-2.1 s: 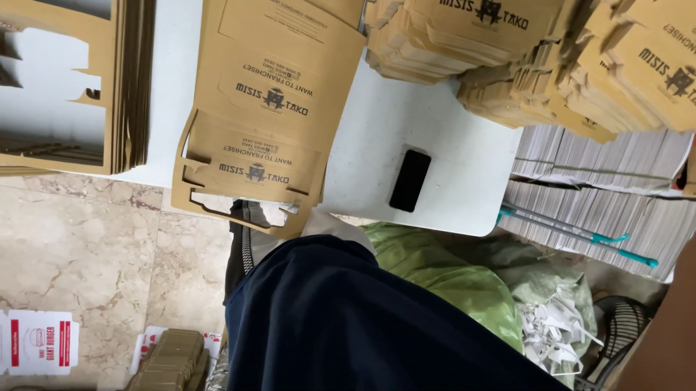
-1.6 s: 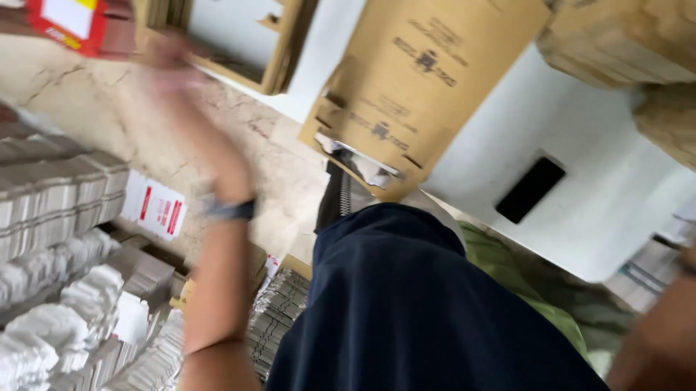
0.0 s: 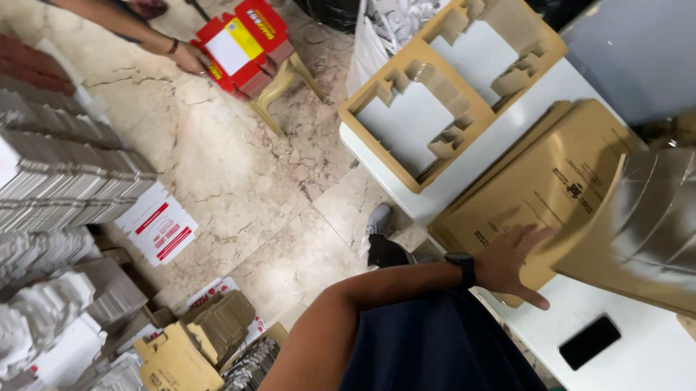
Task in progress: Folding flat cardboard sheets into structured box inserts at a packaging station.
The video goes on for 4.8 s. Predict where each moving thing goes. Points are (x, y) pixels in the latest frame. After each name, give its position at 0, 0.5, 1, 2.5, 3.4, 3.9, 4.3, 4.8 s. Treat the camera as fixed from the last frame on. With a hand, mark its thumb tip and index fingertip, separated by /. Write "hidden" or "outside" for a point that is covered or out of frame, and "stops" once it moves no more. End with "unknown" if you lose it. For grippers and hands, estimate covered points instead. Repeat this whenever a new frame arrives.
brown die-cut cardboard border frame: hidden (660, 307) (576, 213) (540, 210) (551, 202) (544, 204) (537, 199) (512, 191)
brown printed Misis Tako box blank: hidden (634, 344) (543, 253) (527, 235) (554, 233) (546, 238) (551, 239) (565, 243)
left hand: (550, 306)/(555, 229) (525, 274)/(533, 245) (499, 233)/(495, 235) (474, 225)/(461, 223) (476, 221)/(479, 224) (469, 238)/(478, 250) (467, 227)/(479, 238) (508, 259)/(519, 226)

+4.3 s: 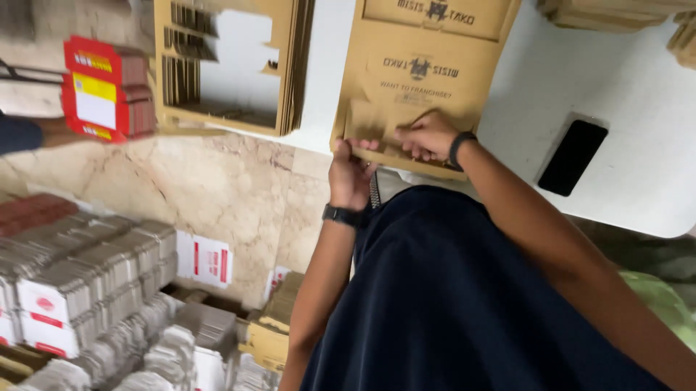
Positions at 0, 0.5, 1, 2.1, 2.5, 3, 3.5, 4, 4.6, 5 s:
left hand: (341, 137)/(357, 141) (396, 143)/(374, 107) (436, 155)/(470, 100) (361, 69)/(347, 59) (369, 53)/(363, 58) (370, 66)/(361, 67) (372, 58)/(358, 70) (369, 80)/(356, 81) (351, 97)/(341, 88) (351, 93)/(339, 87)
right hand: (403, 133)/(410, 140) (457, 165)/(465, 168) (464, 170)/(478, 165) (453, 176)/(464, 167) (394, 89)/(392, 106) (368, 79)/(373, 92) (382, 91)/(383, 99) (380, 88)/(386, 96) (353, 87)/(360, 105) (354, 84)/(360, 98)

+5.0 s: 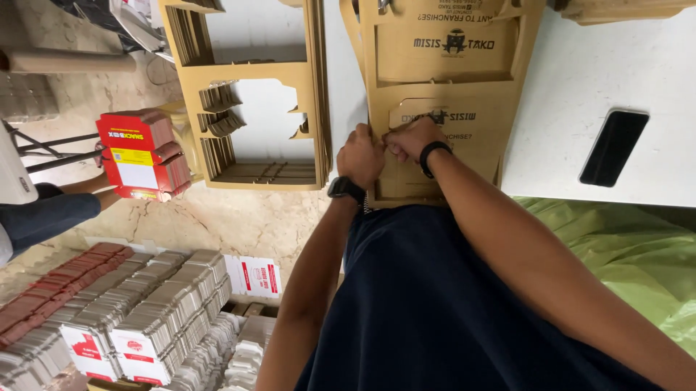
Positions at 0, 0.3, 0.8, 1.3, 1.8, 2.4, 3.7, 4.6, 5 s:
left hand: (381, 144)/(368, 139) (380, 164)/(367, 159) (390, 156)/(384, 168) (394, 152)/(385, 163) (395, 140)/(379, 138) (389, 132)/(380, 126) (379, 137)/(368, 121) (499, 119)/(430, 71) (492, 115)/(423, 72)
right hand: (386, 141)/(393, 153) (383, 142)/(395, 153) (386, 145)/(397, 156) (391, 143)/(397, 158) (400, 172)/(407, 177) (392, 137)/(398, 143) (490, 113)/(508, 113) (498, 118)/(502, 111) (490, 111)/(509, 124)

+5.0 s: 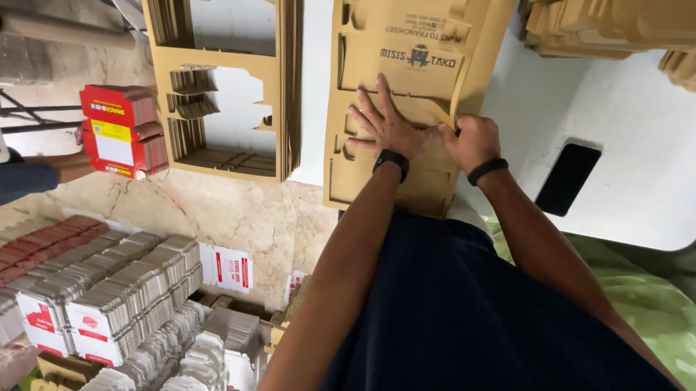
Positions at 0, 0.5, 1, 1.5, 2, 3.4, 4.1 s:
left hand: (442, 128)/(377, 78) (436, 129)/(374, 79) (449, 137)/(386, 83) (445, 152)/(382, 100) (434, 146)/(379, 97) (432, 151)/(388, 96) (431, 153)/(394, 90)
right hand: (443, 126)/(459, 140) (444, 125)/(459, 138) (451, 158)/(457, 149) (443, 165)/(455, 155) (440, 159)/(449, 167) (439, 164)/(446, 173) (446, 154)/(445, 174)

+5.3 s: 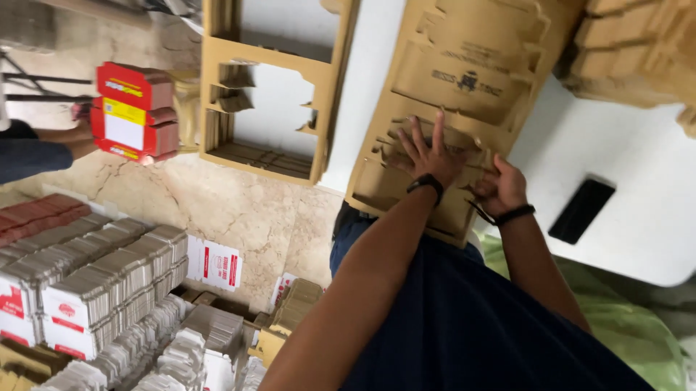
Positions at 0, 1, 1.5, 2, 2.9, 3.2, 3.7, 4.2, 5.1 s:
brown die-cut cardboard border frame: (452, 117) (446, 119) (445, 125) (487, 137) (244, 102) (179, 63) (188, 71) (237, 54) (265, 56)
left hand: (473, 157)/(437, 116) (396, 133)/(390, 98) (384, 130)/(386, 94) (415, 152)/(427, 124) (171, 118)/(139, 65) (100, 74)/(51, 23) (116, 85)/(99, 36) (188, 66)/(178, 27) (199, 79)/(160, 15)
right hand: (494, 157)/(493, 170) (498, 150)/(483, 168) (514, 157)/(498, 175) (566, 181)/(536, 186) (314, 141)/(344, 98) (279, 112)/(294, 65) (271, 119)/(281, 70) (289, 91)/(303, 51) (294, 86)/(324, 56)

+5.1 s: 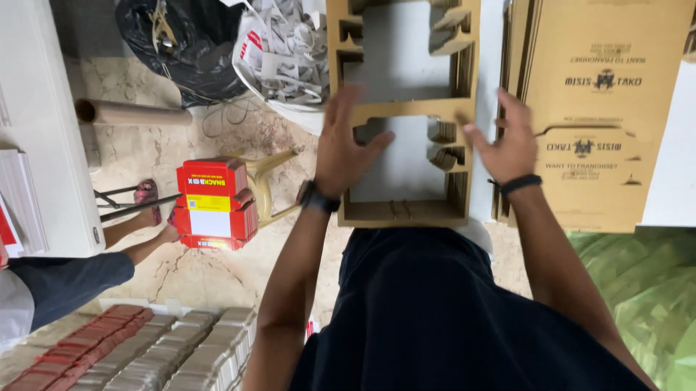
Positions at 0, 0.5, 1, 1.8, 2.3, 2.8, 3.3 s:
brown printed Misis Tako box blank: (582, 176) (582, 176) (565, 174) (654, 185) outside outside hidden
left hand: (392, 144)/(362, 94) outside/(528, 390) (516, 213)/(495, 185) (695, 205)/(683, 197) outside unknown
right hand: (469, 127)/(500, 91) (588, 212)/(620, 212) (608, 201)/(626, 202) (675, 205)/(667, 192) outside outside outside

